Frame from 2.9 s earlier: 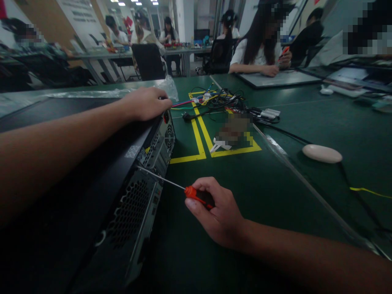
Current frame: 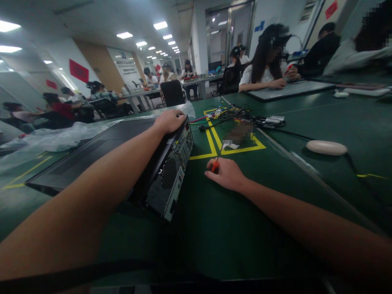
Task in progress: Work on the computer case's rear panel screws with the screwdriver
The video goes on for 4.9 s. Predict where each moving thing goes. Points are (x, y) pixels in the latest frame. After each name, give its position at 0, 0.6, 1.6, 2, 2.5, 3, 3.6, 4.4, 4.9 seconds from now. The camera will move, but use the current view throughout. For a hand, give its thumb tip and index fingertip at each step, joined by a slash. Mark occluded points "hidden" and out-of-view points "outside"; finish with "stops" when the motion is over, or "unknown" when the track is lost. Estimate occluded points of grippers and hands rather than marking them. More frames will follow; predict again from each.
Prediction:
red and black screwdriver: (216, 166) (208, 171) (201, 171) (202, 170) (199, 169) stops
right hand: (207, 173)/(209, 171) (204, 175)/(212, 180) (201, 179)/(206, 173) (200, 176)/(205, 174) (198, 174)/(200, 174) (198, 177)/(199, 176) stops

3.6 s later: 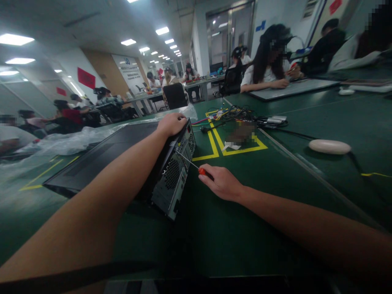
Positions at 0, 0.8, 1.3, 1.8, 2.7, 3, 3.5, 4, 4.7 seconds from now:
left hand: (186, 119)/(187, 121) (185, 120)/(186, 120) (185, 120)/(186, 120) (185, 120)/(186, 121) (195, 123)/(188, 125) (199, 124)/(192, 128) (197, 120)/(195, 127) stops
right hand: (200, 176)/(200, 175) (200, 176)/(200, 177) (199, 177)/(198, 176) (202, 170)/(204, 167) (204, 171)/(210, 172) (204, 168)/(206, 171) (205, 174)/(207, 171) (206, 170)/(205, 171) (203, 174)/(207, 171)

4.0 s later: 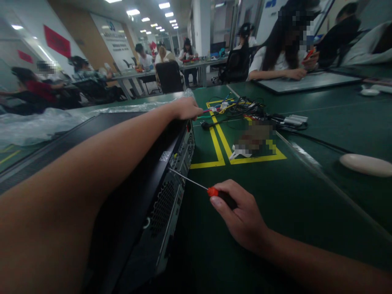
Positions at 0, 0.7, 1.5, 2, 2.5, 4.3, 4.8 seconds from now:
right hand: (213, 195)/(211, 197) (208, 202)/(214, 197) (207, 204)/(211, 198) (209, 201)/(206, 196) (206, 203)/(211, 197) stops

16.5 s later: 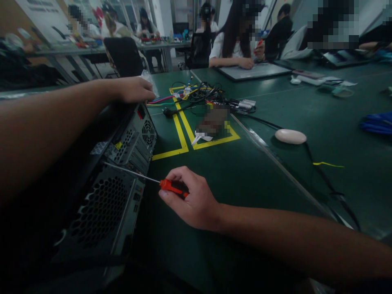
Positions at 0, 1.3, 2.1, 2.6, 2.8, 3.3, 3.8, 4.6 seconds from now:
left hand: (152, 97)/(148, 101) (147, 96)/(145, 100) (147, 92)/(147, 92) (149, 93)/(147, 93) (149, 93)/(144, 93) (147, 95)/(145, 90) (148, 93)/(145, 91) (145, 89)/(144, 90)
right hand: (160, 193)/(166, 186) (161, 192)/(167, 187) (160, 191)/(166, 188) (164, 185)/(160, 187) (160, 196)/(165, 185) (161, 190)/(165, 185) stops

